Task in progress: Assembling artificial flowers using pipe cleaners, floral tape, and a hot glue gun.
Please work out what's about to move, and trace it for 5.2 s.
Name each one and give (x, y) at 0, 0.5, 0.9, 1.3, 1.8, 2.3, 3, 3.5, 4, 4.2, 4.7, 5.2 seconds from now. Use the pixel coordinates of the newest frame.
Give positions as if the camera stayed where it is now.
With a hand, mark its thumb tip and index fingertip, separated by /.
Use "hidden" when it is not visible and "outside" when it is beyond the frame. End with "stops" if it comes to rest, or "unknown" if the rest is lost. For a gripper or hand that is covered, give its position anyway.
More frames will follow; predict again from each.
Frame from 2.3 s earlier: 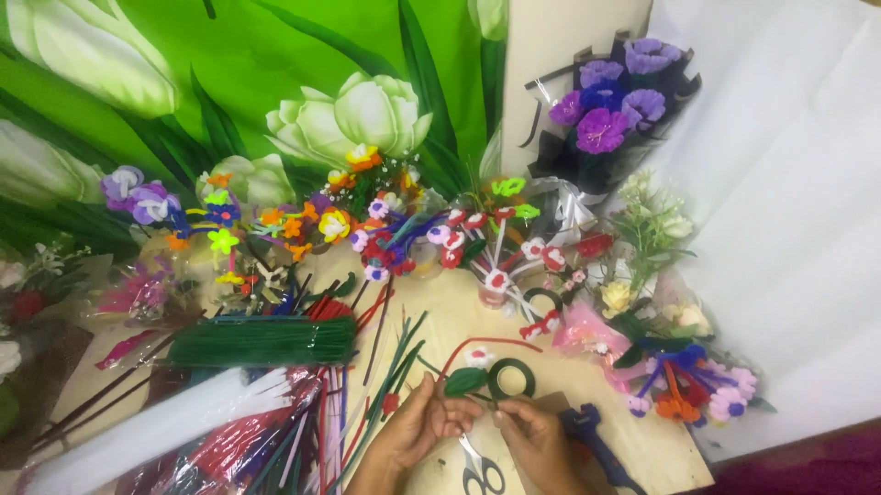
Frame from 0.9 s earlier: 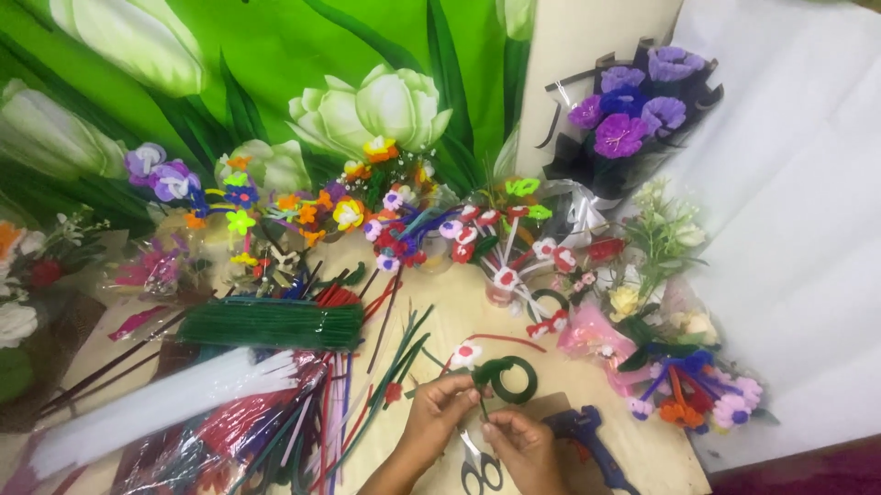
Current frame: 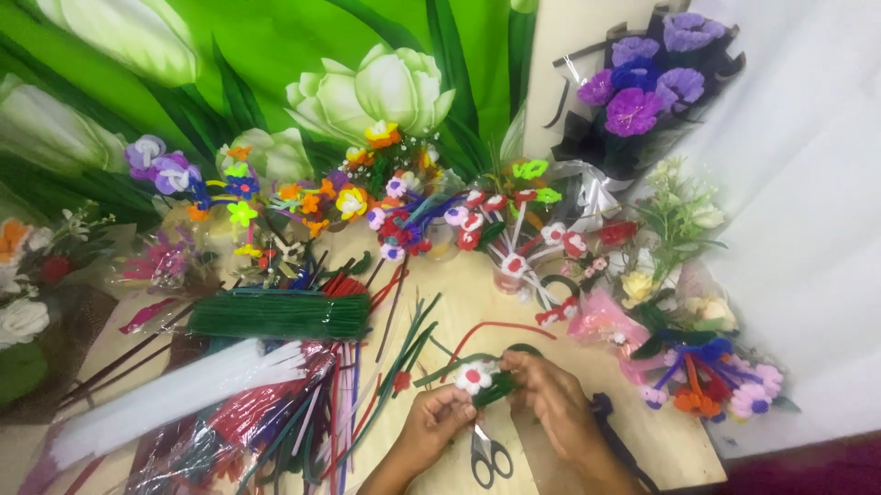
white and red flower with green leaf and stem: (476, 378) (480, 375) (473, 384) (475, 392) (486, 366) (576, 321) (727, 229) (565, 199) (537, 246) stops
left hand: (474, 407)/(476, 412) (476, 409)/(481, 418) (489, 409)/(495, 423) (494, 419)/(499, 423) (491, 386)/(493, 370) (456, 393)/(456, 370) (420, 403)/(419, 392) (437, 431)/(441, 414) (431, 423)/(439, 415) (432, 422)/(438, 414) (418, 413)/(423, 404) (460, 373)/(458, 352)
right hand: (532, 369)/(509, 355) (498, 411)/(498, 377) (504, 399)/(500, 381) (505, 404)/(494, 395) (499, 399)/(499, 378) (577, 337)/(582, 321) (724, 242)/(743, 220) (570, 211)/(563, 191) (541, 258)/(543, 232) (564, 285)/(552, 251) (470, 460)/(470, 469) (473, 471)/(473, 474)

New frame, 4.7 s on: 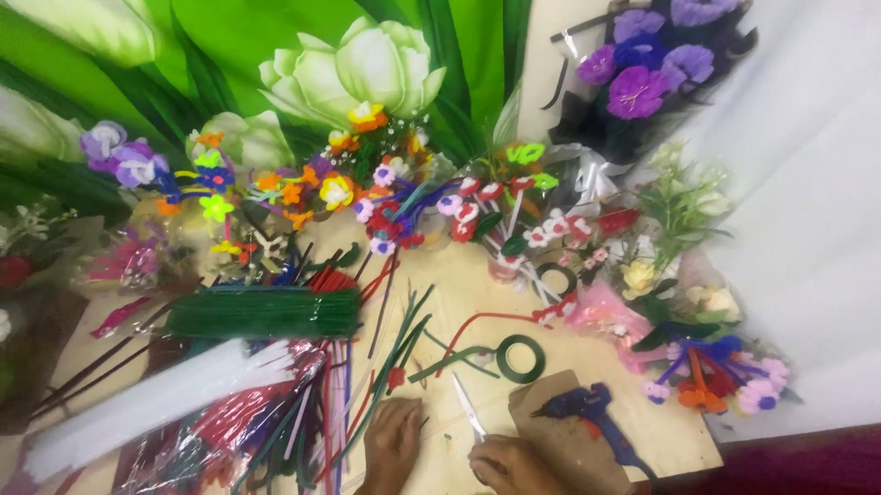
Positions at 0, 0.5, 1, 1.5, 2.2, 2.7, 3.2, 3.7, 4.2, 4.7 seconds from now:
small white flower head: (482, 359) (482, 359) (486, 358) (489, 387) (483, 395) (481, 390) (476, 399) (475, 399) (453, 390) (410, 382)
left hand: (414, 413)/(418, 403) (455, 369)/(453, 347) (482, 361)/(490, 357) (485, 381)/(490, 374) (482, 396)/(483, 386) (480, 396)/(480, 380) (480, 405)/(481, 388) (476, 402)/(479, 389) (464, 394)/(466, 383) (419, 386)/(417, 371)
right hand: (469, 461)/(469, 470) (471, 471)/(472, 474) (471, 476)/(474, 479) (487, 401)/(486, 379) (494, 399)/(492, 391) (490, 399)/(482, 395) (488, 405)/(480, 402) (484, 409)/(478, 410) (483, 392)/(479, 383) (521, 304)/(526, 300)

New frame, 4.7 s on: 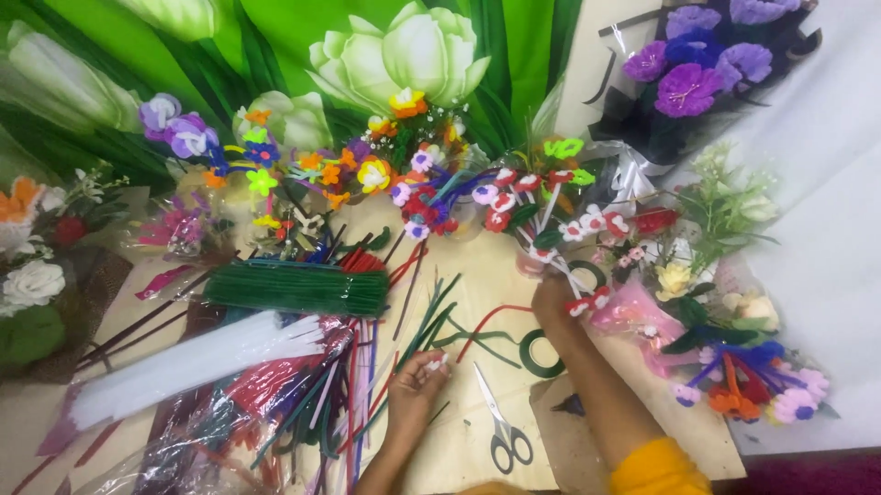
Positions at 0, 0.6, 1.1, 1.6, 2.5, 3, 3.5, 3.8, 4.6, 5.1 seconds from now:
small white flower head: (436, 364) (393, 348) (391, 349) (450, 354) (462, 367) (446, 371) (452, 384) (452, 379) stops
small white flower head: hidden (488, 350) hidden hidden hidden (485, 376) (476, 368) (478, 379) stops
small red flower head: (421, 360) (421, 360) (419, 362) (467, 353) (490, 351) (487, 371) (483, 359) stops
left hand: (446, 369)/(444, 353) (399, 351)/(392, 333) (397, 358)/(388, 336) (441, 363)/(437, 339) (454, 374)/(455, 349) (455, 376)/(455, 363) (453, 392)/(457, 380) (451, 389)/(456, 373) (456, 384)/(458, 367) (442, 385)/(446, 361)
right hand: (547, 300)/(552, 296) (484, 348)/(479, 342) (418, 364)/(422, 354) (469, 361)/(461, 363) (493, 359)/(490, 364) (487, 373)/(487, 383) (488, 371)/(481, 378) (456, 410)/(452, 408) (455, 436)/(456, 441) (486, 397)/(489, 416)

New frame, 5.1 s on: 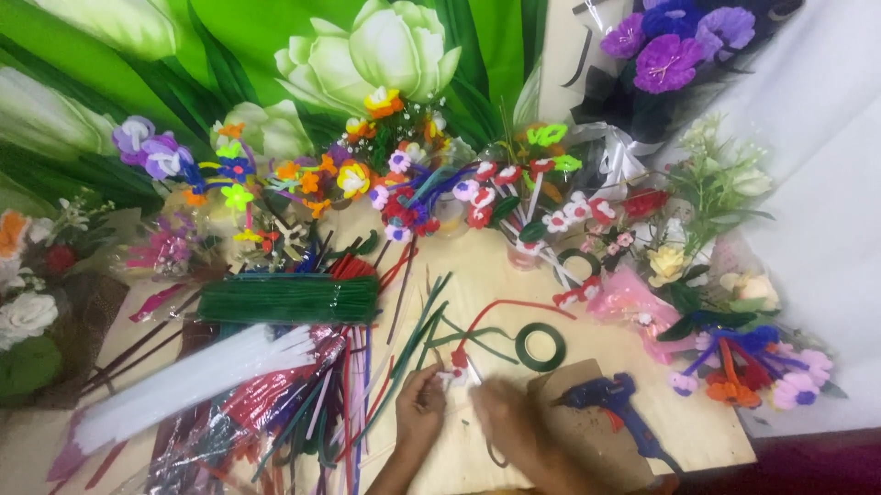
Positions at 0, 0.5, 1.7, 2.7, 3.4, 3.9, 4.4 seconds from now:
strip of green floral tape: (469, 334) (469, 342) (465, 356) (490, 356) (462, 362) (457, 361) (465, 371)
thin green-wrapped wire stem: (389, 454) (389, 454) (389, 454) (389, 454) (410, 426) (406, 418) (398, 403)
left hand: (437, 387)/(440, 363) (436, 377)/(446, 362) (427, 368)/(427, 339) (422, 411)/(421, 413) (436, 439)/(422, 444) (423, 383)/(421, 400) (450, 382)/(466, 371)
right hand: (479, 398)/(483, 417) (491, 349)/(493, 353) (481, 381)/(472, 370) (495, 366)/(492, 374) (480, 383)/(475, 387) (476, 385)/(472, 389) (488, 371)/(477, 368)

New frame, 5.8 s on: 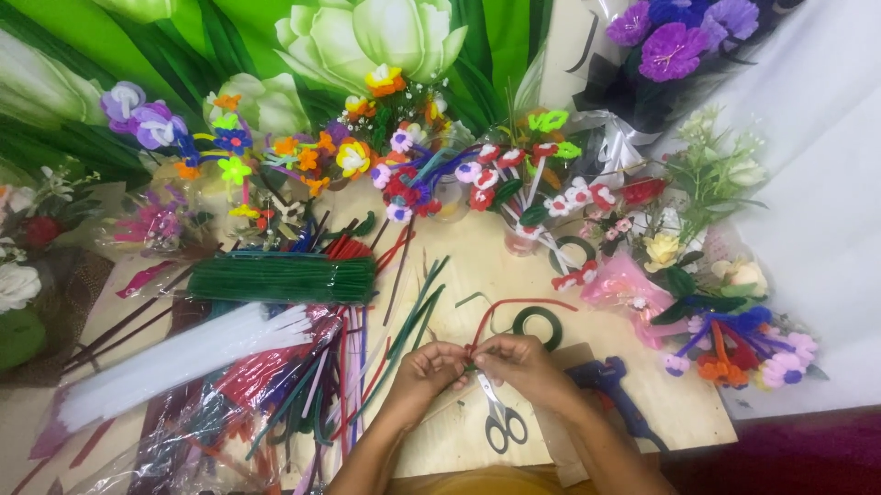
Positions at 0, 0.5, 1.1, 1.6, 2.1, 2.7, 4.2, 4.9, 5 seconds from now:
thin green-wrapped wire stem: (454, 382) (440, 408) (456, 371) (457, 370) (456, 372) (456, 373) hidden (455, 367) (453, 367)
left hand: (464, 366)/(468, 355) (467, 378)/(474, 382) (453, 366)/(460, 374) (452, 367)/(460, 374) (452, 368)/(451, 384) (452, 373)/(460, 375) (461, 386)/(470, 387) (448, 368)/(460, 376) (456, 385)/(466, 392)
right hand: (476, 359)/(472, 361) (474, 367)/(471, 371) (484, 368)/(475, 369) (483, 372)/(476, 372) (488, 375)/(483, 382) (494, 375)/(488, 383) (498, 368)/(495, 375) (494, 380)/(490, 385) (500, 370)/(500, 382)

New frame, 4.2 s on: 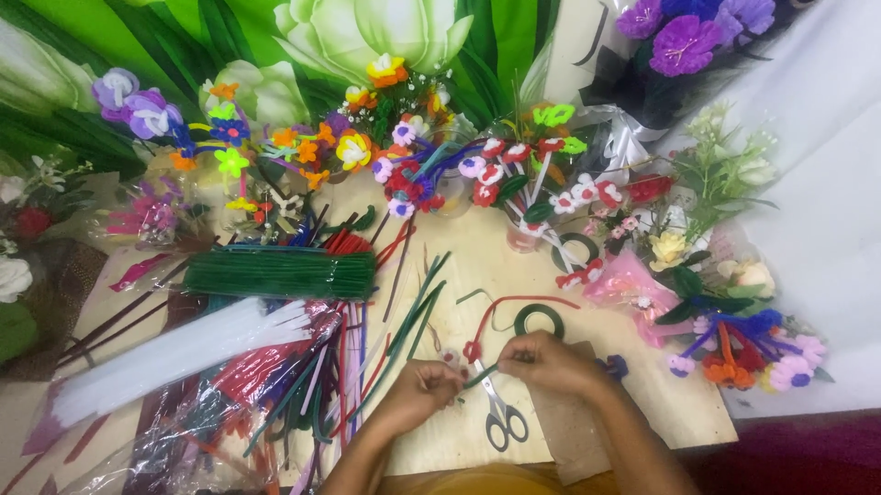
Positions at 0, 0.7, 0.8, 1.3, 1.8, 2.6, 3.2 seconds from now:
strip of green floral tape: (479, 377) (476, 370) (481, 376) (468, 372) (471, 376) (471, 367) (472, 360)
thin green-wrapped wire stem: hidden (456, 366) (455, 365) (447, 363) (464, 382) (465, 370) (468, 365)
left hand: (462, 384)/(471, 386) (449, 366)/(461, 375) (458, 384)/(467, 391) (441, 366)/(447, 374) (466, 382)/(473, 393) (459, 376)/(468, 376) (467, 369)/(469, 378)
right hand: (500, 367)/(497, 373) (496, 379)/(492, 384) (502, 369)/(501, 381) (496, 388)/(507, 400) (478, 368)/(477, 376) (481, 361)/(477, 358) (480, 359)/(477, 372)

